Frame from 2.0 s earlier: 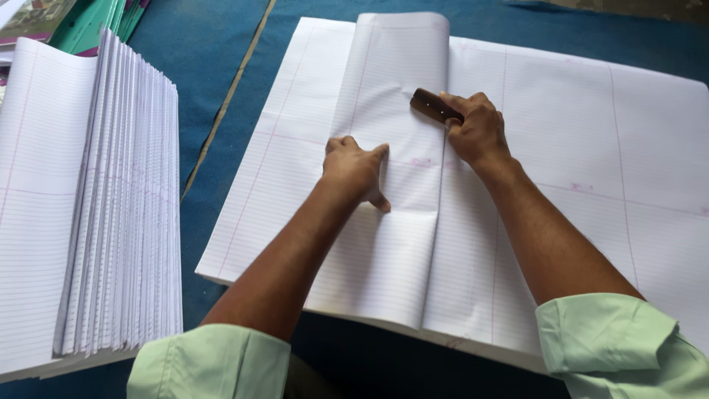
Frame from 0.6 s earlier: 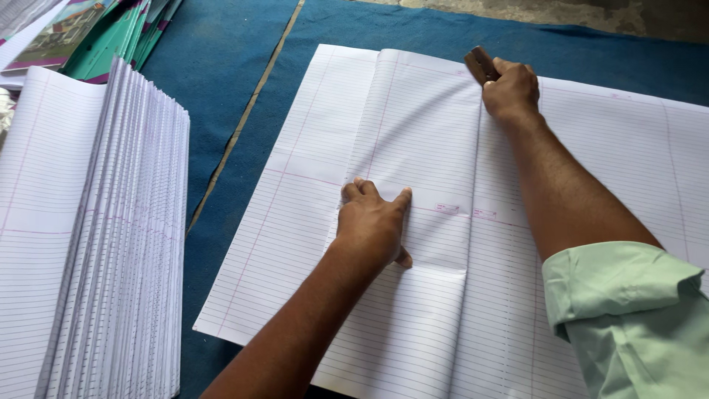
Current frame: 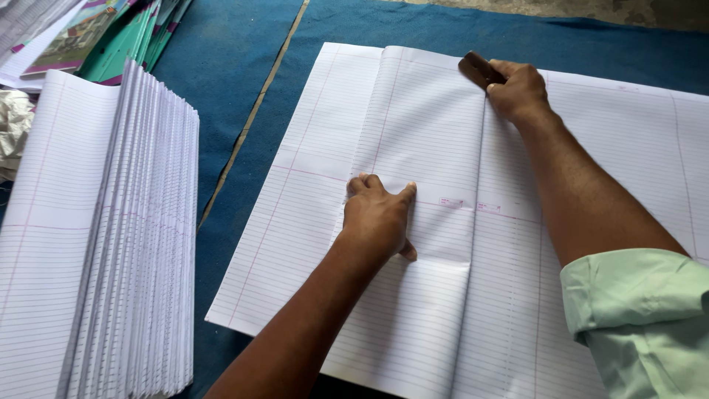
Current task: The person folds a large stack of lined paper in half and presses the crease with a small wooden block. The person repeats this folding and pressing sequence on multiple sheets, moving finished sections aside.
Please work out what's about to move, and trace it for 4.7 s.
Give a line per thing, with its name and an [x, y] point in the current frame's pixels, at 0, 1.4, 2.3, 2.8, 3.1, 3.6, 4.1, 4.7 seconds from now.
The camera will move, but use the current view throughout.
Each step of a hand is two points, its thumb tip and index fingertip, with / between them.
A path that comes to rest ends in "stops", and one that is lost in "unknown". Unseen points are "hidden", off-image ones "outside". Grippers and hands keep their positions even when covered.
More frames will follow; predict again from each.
small dark wooden block: [482, 72] [455, 162] [438, 244] [432, 280] [433, 300] [430, 297] [511, 225] outside
folded section of lined paper: [417, 213] [415, 178] [415, 170] [416, 169] [413, 168] [410, 163] [406, 157] [403, 158]
left hand: [411, 264]/[412, 183] [408, 227]/[409, 161] [410, 217]/[409, 156] [411, 212]/[407, 156] [410, 209]/[405, 154] [406, 202]/[401, 152] [402, 197]/[413, 155] [384, 195]/[410, 154]
right hand: [492, 91]/[495, 62] [470, 177]/[461, 151] [460, 258]/[441, 233] [457, 291]/[431, 267] [457, 310]/[429, 288] [453, 303]/[424, 284] [527, 247]/[516, 214] outside

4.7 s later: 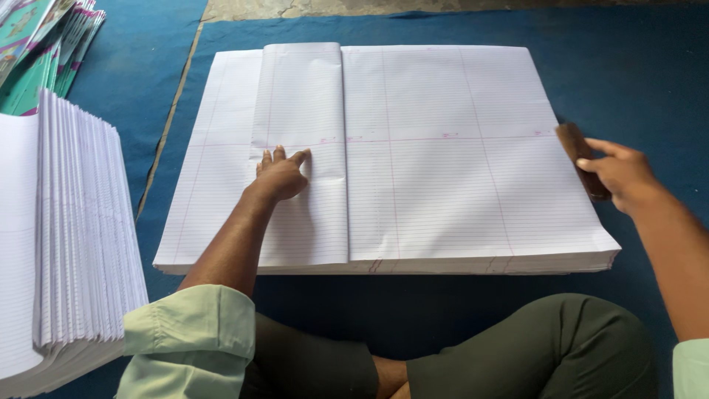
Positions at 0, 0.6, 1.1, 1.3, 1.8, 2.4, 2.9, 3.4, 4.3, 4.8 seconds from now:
small dark wooden block: [580, 158] [590, 217] [585, 215] hidden hidden hidden hidden hidden hidden hidden
folded section of lined paper: [300, 149] [292, 150] [288, 150] [291, 147] [293, 147] [293, 148] [288, 149] [293, 149] [399, 131] [383, 149]
left hand: [291, 184]/[307, 145] [285, 188]/[299, 152] [283, 184]/[296, 149] [290, 180]/[300, 151] [303, 182]/[310, 150] [312, 176]/[306, 152] [329, 169]/[315, 144] [324, 152]/[327, 157] [372, 95]/[372, 89] [341, 150]/[344, 151]
right hand: [580, 162]/[583, 144] [596, 230]/[598, 214] [594, 219]/[601, 215] [592, 189]/[602, 184] [498, 145]/[504, 134] [445, 170]/[451, 160] [430, 176]/[436, 166] [424, 177]/[429, 169] [431, 148]/[422, 158] [414, 176]/[420, 179]

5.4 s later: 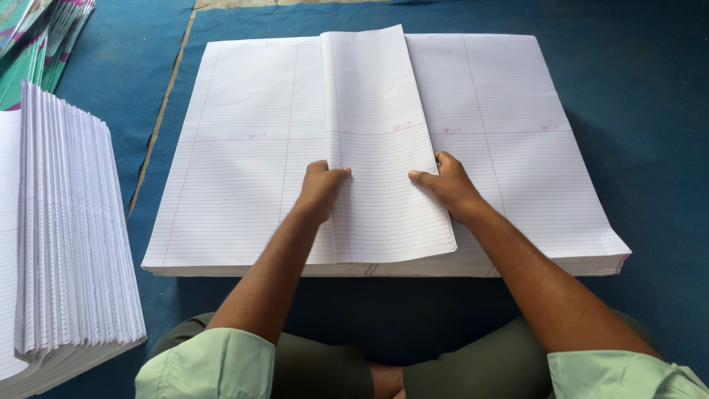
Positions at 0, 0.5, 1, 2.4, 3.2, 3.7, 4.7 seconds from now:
folded section of lined paper: [382, 142] [363, 138] [273, 123] outside [9, 231] [15, 232] outside
left hand: [349, 167]/[345, 173] [329, 162]/[327, 164] [246, 150]/[244, 150] outside [13, 247]/[1, 242] [21, 251]/outside [204, 180]/[201, 160]
right hand: [411, 173]/[424, 162] [396, 169]/[404, 155] [318, 155]/[329, 137] [63, 258]/[95, 201] [95, 264]/[123, 232] [99, 271]/[128, 220] [223, 196]/[227, 173]

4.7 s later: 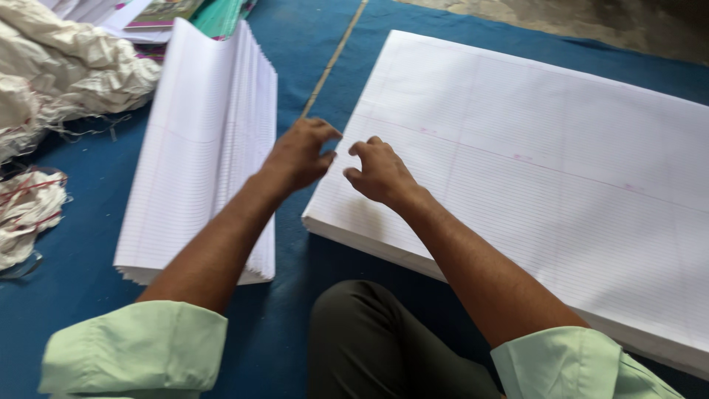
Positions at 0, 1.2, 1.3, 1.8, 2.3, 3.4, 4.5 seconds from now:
batch of large lined sheets: [559, 172] [559, 172] [559, 172] [559, 172] [559, 172] [584, 181] [583, 181]
left hand: [337, 155]/[339, 135] [470, 239]/[479, 214] [481, 244]/[488, 213] [531, 264]/[539, 236] [563, 274]/[563, 248] [610, 298]/[610, 268] [615, 282]/[611, 267]
right hand: [346, 174]/[352, 155] [474, 225]/[497, 210] [484, 227]/[509, 213] [548, 243]/[580, 232] [639, 263]/[667, 254] [684, 298]/[691, 304] [686, 298]/[676, 315]

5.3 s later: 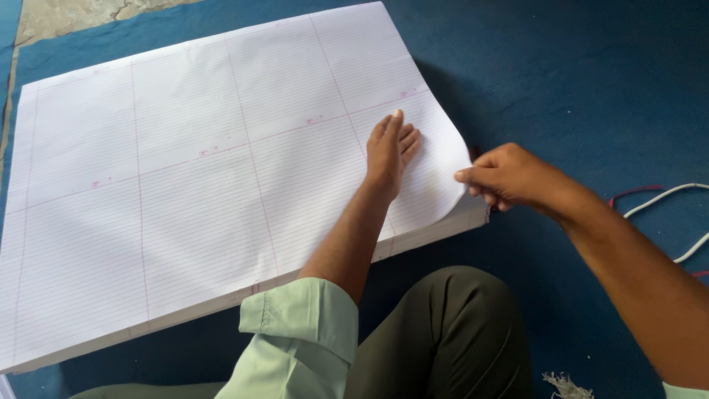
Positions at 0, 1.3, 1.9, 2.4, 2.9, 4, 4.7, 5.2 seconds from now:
left hand: [397, 115]/[393, 121] [339, 105]/[358, 113] [344, 95]/[354, 104] [397, 101]/[367, 96] [398, 103]/[371, 97] [401, 118]/[395, 89] [405, 105]/[393, 97] [405, 107]/[394, 98]
right hand: [456, 175]/[475, 194] [458, 227]/[485, 228] [461, 234]/[486, 234] [464, 236]/[487, 238] [468, 238]/[491, 238] stops

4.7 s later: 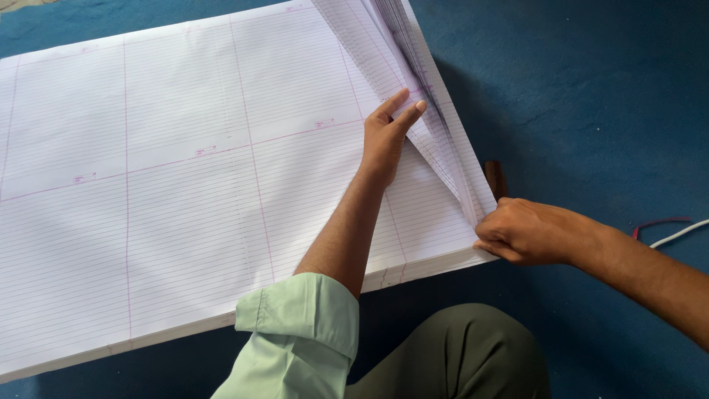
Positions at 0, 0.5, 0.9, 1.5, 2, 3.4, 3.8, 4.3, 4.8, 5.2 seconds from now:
left hand: [422, 104]/[408, 94] [421, 106]/[409, 95] [419, 111]/[412, 92] [427, 103]/[410, 95] [426, 105]/[411, 93] [426, 103]/[416, 97] [426, 103]/[417, 97] [422, 107]/[424, 110] [419, 107]/[418, 121] [413, 113]/[395, 95]

